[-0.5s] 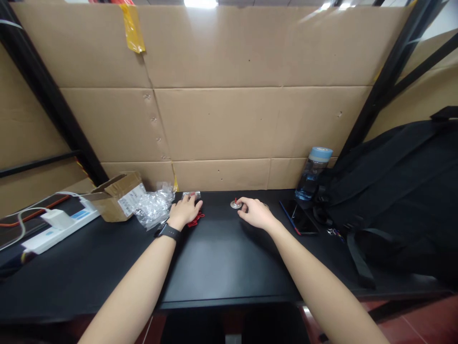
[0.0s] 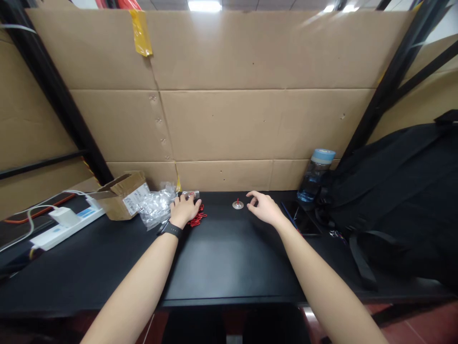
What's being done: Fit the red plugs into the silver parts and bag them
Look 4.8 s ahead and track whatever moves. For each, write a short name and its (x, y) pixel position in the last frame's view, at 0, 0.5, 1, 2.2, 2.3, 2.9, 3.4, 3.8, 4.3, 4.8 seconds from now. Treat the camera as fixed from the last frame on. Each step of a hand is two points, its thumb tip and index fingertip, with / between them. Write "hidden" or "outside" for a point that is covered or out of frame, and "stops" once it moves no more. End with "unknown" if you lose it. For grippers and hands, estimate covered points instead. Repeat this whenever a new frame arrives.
silver disc: hidden (263, 210) (262, 210) (263, 210) (264, 208) (264, 208) (261, 203) (251, 203) (234, 203) (231, 207)
small red plug: hidden hidden hidden hidden hidden hidden hidden (202, 196) (222, 201) (228, 208)
left hand: (200, 199)/(194, 195) (196, 196)/(193, 193) (193, 205)/(194, 197) (223, 209)/(234, 199) (226, 211)/(233, 199) (200, 204)/(199, 207) (202, 206)/(202, 210) (198, 195)/(200, 198) (223, 203)/(221, 204) (229, 209)/(232, 208)
right hand: (249, 206)/(247, 198) (260, 202)/(258, 197) (260, 206)/(258, 201) (261, 206)/(258, 202) (261, 209)/(259, 203) (263, 213)/(259, 205) (260, 206)/(255, 194) (251, 209)/(245, 198) (234, 210)/(234, 198) (230, 215)/(231, 202)

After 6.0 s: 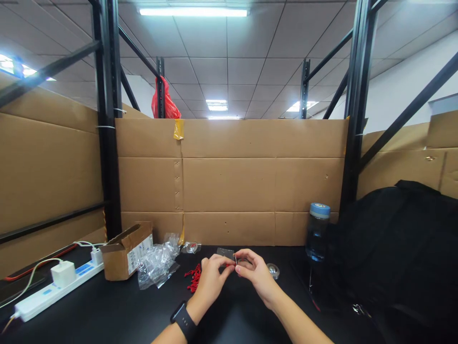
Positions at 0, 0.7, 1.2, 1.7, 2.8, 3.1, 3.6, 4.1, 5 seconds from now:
silver disc: (235, 261) (233, 262) (233, 264) (235, 264) (238, 279) (246, 280) (246, 276) (243, 288) (239, 287)
small red plug: (233, 265) (230, 264) (230, 266) (233, 263) (239, 275) (245, 274) (248, 270) (244, 274) (238, 282)
left hand: (233, 265)/(236, 265) (230, 263)/(232, 265) (230, 267)/(232, 269) (231, 264)/(232, 266) (237, 288)/(240, 280) (237, 289)/(243, 283) (227, 284)/(250, 280) (235, 294)/(250, 288) (238, 280)/(235, 284)
right hand: (236, 269)/(238, 256) (232, 271)/(237, 258) (231, 271)/(235, 259) (234, 265)/(234, 267) (241, 279)/(240, 282) (245, 270)/(244, 275) (250, 267)/(247, 272) (242, 268)/(241, 275) (251, 266)/(245, 262)

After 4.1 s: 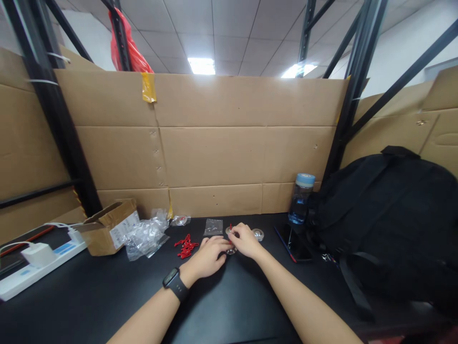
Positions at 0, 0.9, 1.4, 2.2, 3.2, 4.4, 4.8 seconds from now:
small clear zip bag: (213, 227) (213, 227) (213, 227) (213, 227) (213, 227) (226, 234) (227, 236)
silver disc with fitted red plug: (230, 230) (234, 235) (235, 236) (224, 228) (225, 232) (245, 234) (245, 243)
silver disc: (231, 250) (227, 250) (226, 241) (221, 228) (223, 233) (244, 235) (244, 245)
small red plug: (232, 239) (227, 246) (223, 239) (218, 229) (219, 234) hidden hidden
left hand: (223, 256)/(237, 250) (226, 245)/(224, 247) (221, 239)/(223, 240) (217, 229)/(218, 230) (221, 233)/(220, 234) (231, 264)/(237, 250) (233, 269)/(240, 253)
right hand: (230, 234)/(229, 240) (239, 232)/(233, 229) (239, 231)/(238, 234) (228, 226)/(228, 228) (223, 241)/(222, 226) (242, 244)/(242, 238) (244, 253)/(244, 243)

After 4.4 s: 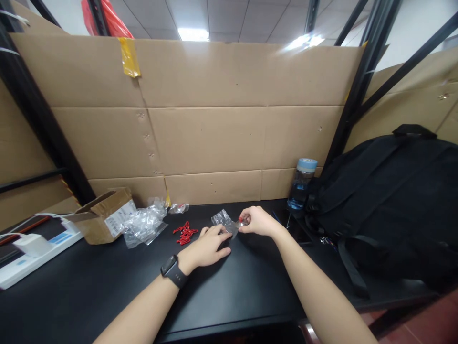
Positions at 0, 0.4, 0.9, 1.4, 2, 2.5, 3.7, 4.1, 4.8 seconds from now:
silver disc with fitted red plug: (244, 221) (243, 229) (236, 232) (234, 231) (232, 224) (230, 225) (227, 224) (225, 227) (228, 225)
silver disc: (243, 222) (243, 231) (235, 233) (233, 232) (231, 225) (229, 226) (226, 225) (224, 228) (228, 226)
left hand: (230, 250)/(235, 236) (232, 254)/(239, 239) (232, 255)/(239, 240) (231, 254)/(238, 240) (230, 255)/(236, 238) (232, 248)/(235, 234) (219, 249)/(229, 242) (219, 250)/(229, 243) (220, 253)/(231, 246)
right hand: (241, 230)/(240, 224) (243, 239)/(243, 229) (245, 236)/(240, 232) (237, 237)/(238, 230) (232, 229)/(233, 226) (241, 222)/(241, 218) (232, 226)/(234, 223) (228, 222)/(231, 218) (229, 223)/(231, 218)

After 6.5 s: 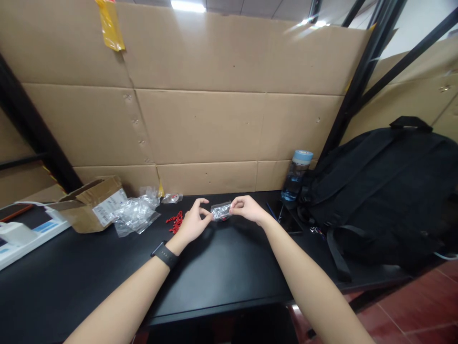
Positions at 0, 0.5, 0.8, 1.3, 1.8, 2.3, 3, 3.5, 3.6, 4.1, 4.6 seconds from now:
small clear zip bag: (221, 211) (223, 219) (224, 220) (223, 220) (230, 222) (220, 208) (198, 196) (193, 197) (189, 197) stops
silver disc with fitted red plug: (222, 212) (223, 219) (224, 220) (224, 220) (230, 222) (222, 208) (198, 196) (194, 197) stops
silver disc: (221, 213) (222, 220) (224, 221) (224, 221) (230, 223) (221, 209) (198, 197) (194, 197) stops
silver disc: (251, 210) (251, 210) (251, 210) hidden hidden hidden (246, 206) (248, 209) (248, 210) (249, 210) (240, 202)
left hand: (212, 215)/(209, 204) (212, 220)/(220, 216) (220, 225)/(219, 222) (214, 221)/(218, 214) (222, 232)/(232, 226) (225, 227)/(230, 215) (203, 201)/(202, 199) (193, 204)/(196, 203) (193, 210)/(195, 210) (189, 218)/(190, 223) (198, 203)/(201, 205)
right hand: (228, 213)/(231, 210) (233, 217)/(224, 215) (233, 225)/(224, 219) (229, 215)/(223, 209) (231, 220)/(228, 211) (236, 211)/(233, 208) (244, 210)/(242, 205) (249, 215)/(243, 208) (250, 215)/(244, 208) (250, 215)/(246, 208) (242, 210)/(236, 199)

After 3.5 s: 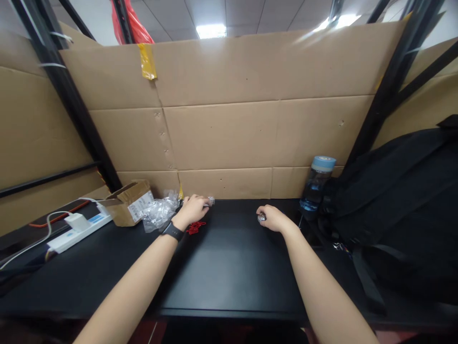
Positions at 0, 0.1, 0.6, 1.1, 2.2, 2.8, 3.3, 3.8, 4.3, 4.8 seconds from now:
silver disc: (261, 217) (262, 218) (263, 218) (254, 209) (227, 212) (225, 214) (228, 215) (233, 228) (229, 230) (230, 232)
small red plug: hidden hidden hidden hidden (227, 213) (226, 214) (228, 215) (237, 224) (233, 227) (231, 228)
left hand: (208, 208)/(211, 207) (208, 213)/(209, 214) (204, 221)/(205, 226) (212, 207)/(214, 209) (225, 213)/(226, 213) (222, 213)/(224, 213) (224, 215)/(226, 216) (223, 214)/(224, 211) (232, 235)/(234, 231) (225, 226)/(230, 220)
right hand: (263, 223)/(257, 216) (263, 223)/(258, 215) (264, 223)/(260, 216) (255, 218)/(249, 206) (227, 221)/(229, 204) (225, 220)/(229, 213) (229, 216)/(226, 219) (235, 225)/(236, 229) (235, 226)/(235, 230) (240, 222)/(238, 225)

